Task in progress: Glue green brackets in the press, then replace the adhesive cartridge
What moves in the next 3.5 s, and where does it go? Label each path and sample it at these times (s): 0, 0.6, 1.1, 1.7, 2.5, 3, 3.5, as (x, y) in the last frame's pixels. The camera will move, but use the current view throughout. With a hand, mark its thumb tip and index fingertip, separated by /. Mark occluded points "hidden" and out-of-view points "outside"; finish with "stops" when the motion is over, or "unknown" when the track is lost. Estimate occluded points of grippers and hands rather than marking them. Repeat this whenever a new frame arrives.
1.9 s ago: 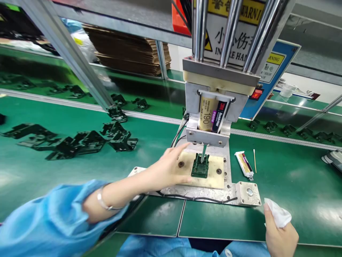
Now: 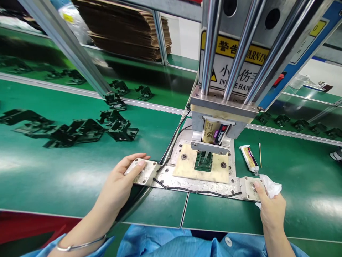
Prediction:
green plastic bracket: (204, 161) (204, 161) (204, 161) (204, 161) (204, 161) (204, 161) (199, 191)
left hand: (146, 160)/(145, 156) (149, 160)/(146, 156) (148, 160)/(146, 156) (149, 160)/(146, 156) (150, 160)/(147, 156) (198, 174)/(193, 140) (207, 174)/(199, 185)

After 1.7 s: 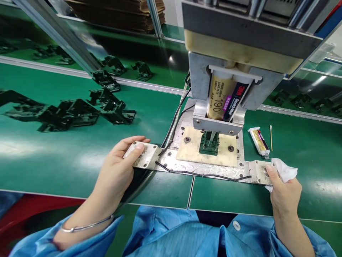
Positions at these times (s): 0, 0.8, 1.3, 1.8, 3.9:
green plastic bracket: (209, 143) (209, 143) (209, 143) (205, 175) (190, 180)
white wiping cloth: (284, 171) (286, 171) (286, 170) (285, 169) (207, 225)
left hand: (147, 142)/(144, 138) (148, 142)/(146, 138) (203, 157)/(196, 120) (214, 157)/(204, 169) (206, 203)/(167, 190)
right hand: (265, 165)/(270, 165) (267, 165)/(273, 163) (267, 165)/(272, 163) (265, 163)/(269, 162) (210, 221)/(204, 241)

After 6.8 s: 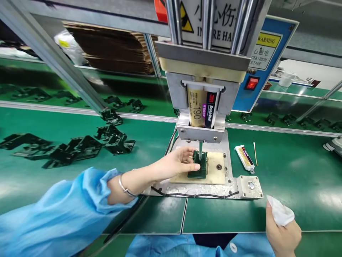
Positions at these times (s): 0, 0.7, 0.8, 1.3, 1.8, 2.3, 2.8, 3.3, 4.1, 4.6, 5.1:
white wiping cloth: (281, 211) (267, 183) (267, 182) (268, 184) stops
left hand: (201, 169)/(199, 157) (145, 169)/(146, 165) (145, 170)/(145, 166) (143, 168)/(144, 167) (142, 169)/(143, 167) (142, 169)/(143, 167) (143, 169)/(143, 167) (144, 169)/(144, 167) (143, 169)/(144, 167) (144, 169)/(143, 168) (172, 171)/(162, 150)
right hand: (267, 202)/(268, 209) (251, 179)/(256, 178) (250, 180)/(256, 179) (252, 180)/(257, 181) stops

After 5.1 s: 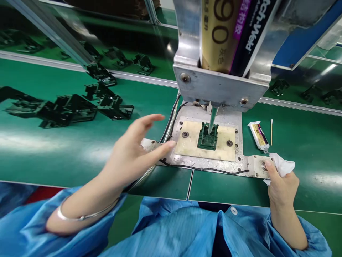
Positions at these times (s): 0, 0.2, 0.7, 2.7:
green plastic bracket: (208, 136) (208, 136) (202, 167) (216, 238)
white wiping cloth: (282, 165) (282, 164) (281, 164) (303, 166)
left hand: (174, 143)/(162, 117) (209, 148)/(205, 121) (214, 154)/(204, 164) outside/(217, 197)
right hand: (264, 161)/(268, 160) (264, 160)/(268, 159) (265, 159)/(268, 157) (279, 162)/(283, 164)

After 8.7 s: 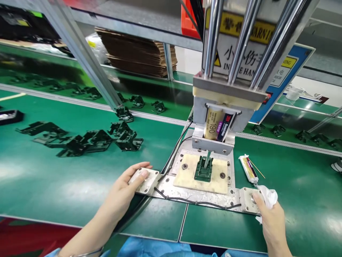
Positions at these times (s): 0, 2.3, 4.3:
white wiping cloth: (268, 197) hidden (275, 198)
left hand: (153, 166)/(151, 164) (152, 170)/(149, 165) (169, 180)/(163, 153)

